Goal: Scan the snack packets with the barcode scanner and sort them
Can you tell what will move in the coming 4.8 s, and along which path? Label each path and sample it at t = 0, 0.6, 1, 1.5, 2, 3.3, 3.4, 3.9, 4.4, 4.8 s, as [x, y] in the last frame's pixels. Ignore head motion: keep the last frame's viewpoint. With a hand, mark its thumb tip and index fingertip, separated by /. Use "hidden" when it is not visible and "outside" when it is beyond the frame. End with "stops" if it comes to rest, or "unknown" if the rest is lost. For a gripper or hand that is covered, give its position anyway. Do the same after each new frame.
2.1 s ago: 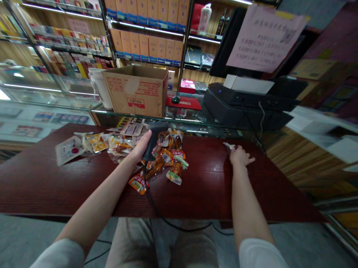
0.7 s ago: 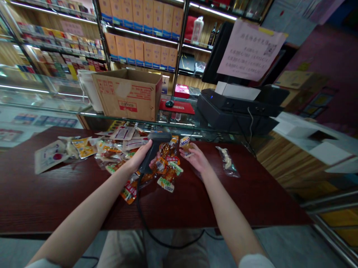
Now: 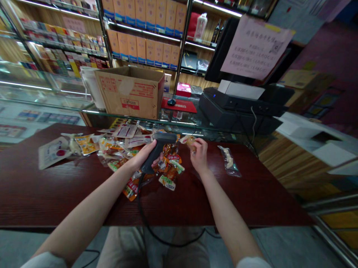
black barcode scanner: [159, 145] [159, 146] [159, 146] [164, 151] [164, 152] [148, 138] [149, 138] [159, 145] [160, 145] [149, 138]
small clear packet with brown egg: [189, 141] [187, 145] [190, 146] [189, 149] [188, 149] [236, 159] stops
orange and red meat snack packet: [175, 153] [175, 153] [175, 153] [175, 153] [175, 153] [179, 147] [179, 147] [185, 151] [185, 151] [206, 147]
left hand: [157, 140]/[165, 150] [157, 140]/[164, 154] [157, 140]/[165, 153] [164, 146]/[165, 163] [166, 147]/[167, 160] [147, 132]/[153, 138] [147, 132]/[154, 137] [159, 143]/[166, 147] [162, 144]/[164, 147] [149, 134]/[155, 139]

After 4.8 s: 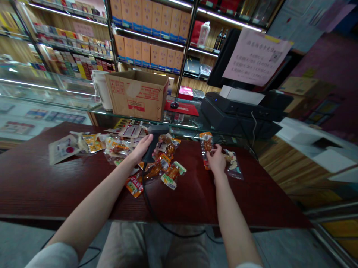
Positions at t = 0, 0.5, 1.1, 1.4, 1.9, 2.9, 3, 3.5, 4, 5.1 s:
black barcode scanner: [154, 138] [152, 138] [153, 137] [155, 138] [163, 145] [170, 151] [170, 151] [168, 150] [168, 150] [153, 138]
orange and red meat snack packet: [208, 149] [223, 154] [225, 156] stops
green-edged meat snack packet: [173, 174] [173, 174] [174, 174] [187, 160] [199, 152] [197, 156] [197, 156] [198, 155] [198, 155] [214, 160]
left hand: [155, 134]/[160, 139] [152, 132]/[155, 139] [153, 133]/[157, 138] [155, 134]/[159, 137] [164, 141]/[170, 145] [171, 149]/[174, 154] [172, 150]/[173, 155] [169, 148]/[173, 153] [170, 147]/[172, 152] [154, 133]/[155, 138]
right hand: [208, 153]/[213, 147] [211, 159]/[210, 157] [181, 169]/[183, 168] [192, 153]/[194, 156] [199, 150]/[202, 147] [195, 154]/[196, 148] [195, 154]/[195, 148] [196, 154]/[198, 148] [195, 152]/[198, 148] [177, 145]/[184, 145]

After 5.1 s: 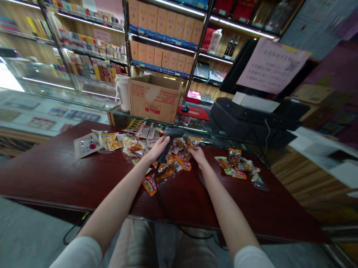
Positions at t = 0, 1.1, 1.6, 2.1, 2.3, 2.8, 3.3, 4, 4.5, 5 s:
black barcode scanner: [169, 140] [172, 141] [170, 140] [167, 140] [174, 145] [177, 147] [161, 136] [161, 134] [174, 143] [178, 145]
orange and red meat snack packet: [189, 153] [209, 160] [222, 166] stops
small clear packet with brown egg: hidden [180, 144] [180, 144] [191, 143] [198, 145] [200, 146] [216, 155] [220, 154] stops
white flat packet with red dot: hidden hidden hidden hidden hidden hidden [178, 143] [178, 143] [201, 148] [202, 148]
right hand: [189, 148]/[195, 148] [209, 156]/[211, 151] [188, 150]/[191, 141] [191, 148]/[193, 142] [200, 150]/[202, 144] [200, 150]/[202, 144] [212, 157]/[218, 153] [178, 145]/[183, 144] [199, 150]/[206, 149] [202, 150]/[206, 148]

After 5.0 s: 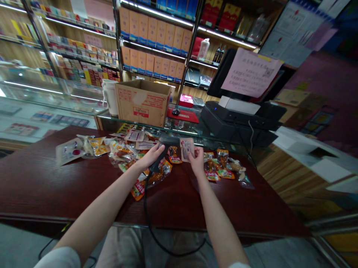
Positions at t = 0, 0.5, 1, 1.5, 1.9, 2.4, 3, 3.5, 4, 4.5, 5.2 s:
black barcode scanner: [164, 147] [137, 135] [126, 129] [144, 138] [162, 139] [165, 148] [172, 153] [173, 153] [162, 145] [156, 143] [162, 145]
white flat packet with red dot: [187, 150] [197, 153] [195, 163] [195, 163] [195, 163] [195, 163] [195, 163] [195, 163] [195, 163] hidden hidden
white flat packet with red dot: hidden [149, 145] [146, 144] [164, 152] [191, 149] [201, 153] [198, 151] [198, 151] [208, 155] [215, 159] [217, 159]
orange and red meat snack packet: [174, 154] [174, 154] [174, 154] [174, 154] [174, 154] [174, 154] [174, 154] [174, 154] [174, 154] [174, 154] [193, 151]
left hand: [166, 145]/[167, 151] [141, 132]/[139, 136] [132, 128]/[130, 130] [148, 139]/[146, 140] [167, 139]/[165, 140] [171, 147]/[168, 148] [176, 153]/[174, 158] [176, 153]/[173, 159] [167, 143]/[164, 146] [162, 139]/[158, 142] [166, 143]/[164, 147]
right hand: [190, 152]/[194, 150] [189, 150]/[190, 147] [153, 146]/[157, 143] [173, 148]/[175, 149] [199, 147]/[200, 149] [207, 151]/[207, 153] [203, 149]/[203, 151] [204, 149]/[203, 150] [214, 155]/[214, 149] [198, 157]/[199, 155] [191, 158]/[193, 155]

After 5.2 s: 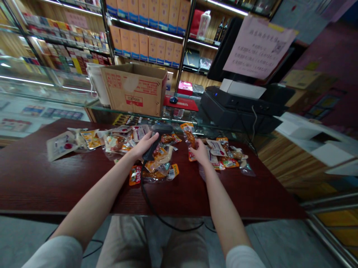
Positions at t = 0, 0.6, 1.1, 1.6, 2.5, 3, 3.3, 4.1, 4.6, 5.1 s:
black barcode scanner: [157, 136] [158, 135] [141, 127] [140, 128] [160, 138] [157, 136] [136, 128] [136, 129] [140, 129] [140, 129]
orange and red meat snack packet: [190, 140] [188, 139] [200, 137] [194, 151] [194, 151] [194, 151] hidden hidden hidden hidden
long orange meat snack packet: [170, 138] [170, 138] [170, 138] [163, 138] [198, 139] [199, 140] [197, 143] [197, 148] stops
left hand: [161, 132]/[161, 137] [160, 132]/[163, 136] [142, 122]/[144, 129] [141, 122]/[143, 129] [163, 136]/[162, 141] [160, 132]/[159, 136] [139, 122]/[139, 127] [140, 124]/[139, 128] [143, 125]/[141, 129] [143, 125]/[142, 130]
right hand: [190, 147]/[192, 144] [189, 148]/[190, 144] [202, 142]/[202, 136] [174, 139]/[175, 141] [199, 140]/[204, 137] [202, 138]/[209, 135] [204, 141]/[212, 133] unknown

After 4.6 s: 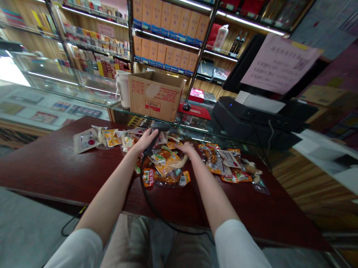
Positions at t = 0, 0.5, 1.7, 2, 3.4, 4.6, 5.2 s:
black barcode scanner: [157, 133] [157, 133] [170, 142] [161, 135] [158, 134] [172, 143] [174, 143]
flat yellow-orange snack packet: hidden [171, 146] [188, 151] [204, 155] [219, 156] stops
small clear packet with brown egg: hidden hidden hidden [175, 139] [174, 138] [200, 142] [200, 142]
left hand: [161, 130]/[158, 133] [161, 130]/[158, 134] [175, 138]/[173, 142] [164, 129]/[164, 136] [162, 128]/[162, 136] [176, 138]/[179, 144] [176, 140]/[176, 148]

